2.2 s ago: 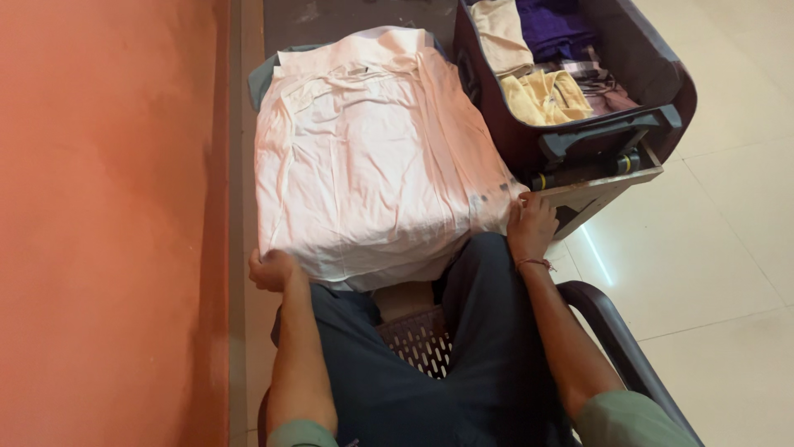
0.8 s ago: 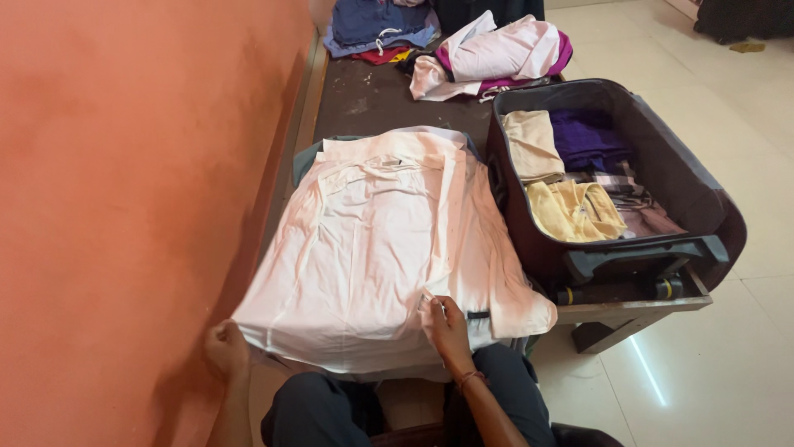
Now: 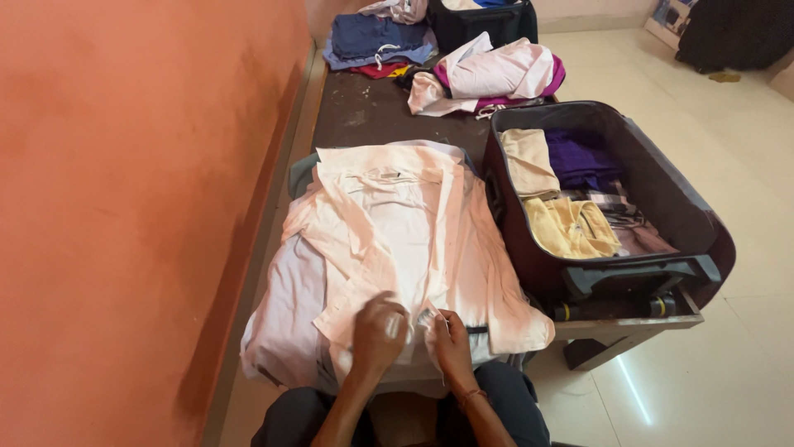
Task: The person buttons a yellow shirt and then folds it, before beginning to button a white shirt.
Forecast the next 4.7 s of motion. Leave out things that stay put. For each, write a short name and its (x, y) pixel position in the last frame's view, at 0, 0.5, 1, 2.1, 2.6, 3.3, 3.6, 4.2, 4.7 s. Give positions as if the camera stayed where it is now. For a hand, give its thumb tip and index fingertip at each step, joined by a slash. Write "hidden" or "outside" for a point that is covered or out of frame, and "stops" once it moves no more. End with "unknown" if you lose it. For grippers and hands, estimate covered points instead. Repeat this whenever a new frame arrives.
pale cream button-up shirt: (409, 252) (398, 241) (398, 243) (404, 250) (407, 243) (404, 240) (403, 241) (403, 241) (409, 244)
left hand: (410, 323)/(404, 316) (400, 311)/(391, 305) (400, 307)/(390, 306) (376, 312)/(366, 313) (431, 353)/(428, 342) (403, 309)/(403, 314) (407, 299)/(401, 302) (404, 312)/(397, 305) (410, 317)/(416, 324)
right hand: (439, 316)/(431, 316) (424, 311)/(422, 313) (427, 320)/(425, 324) (421, 330)/(418, 326) (436, 315)/(432, 306) (414, 320)/(420, 313) (410, 319)/(414, 313) (413, 319)/(416, 312) (416, 319)/(414, 314)

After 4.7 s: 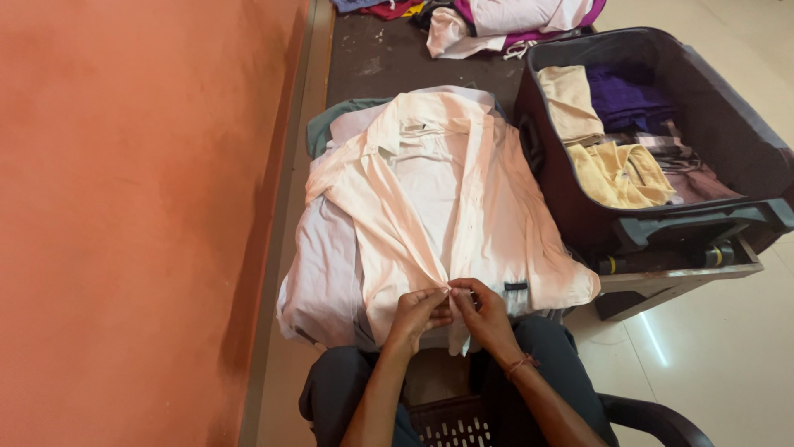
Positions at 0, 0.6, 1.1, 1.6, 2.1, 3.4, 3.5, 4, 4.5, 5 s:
pale cream button-up shirt: (440, 214) (433, 213) (435, 215) (433, 213) (426, 213) (421, 213) (421, 215) (422, 203) stops
left hand: (444, 290)/(450, 297) (444, 292)/(442, 297) (442, 288)/(448, 295) (438, 277)/(440, 281) (415, 275)/(419, 277) (444, 291)/(444, 280) (447, 290)/(446, 283) (444, 291)/(443, 290) stops
right hand: (453, 293)/(450, 287) (443, 295)/(447, 283) (451, 290)/(450, 286) (458, 284)/(457, 278) (460, 282)/(469, 270) (455, 288)/(454, 281) (456, 289)/(455, 282) (452, 291)/(453, 287) (449, 294)/(450, 284) (452, 290)/(457, 276)

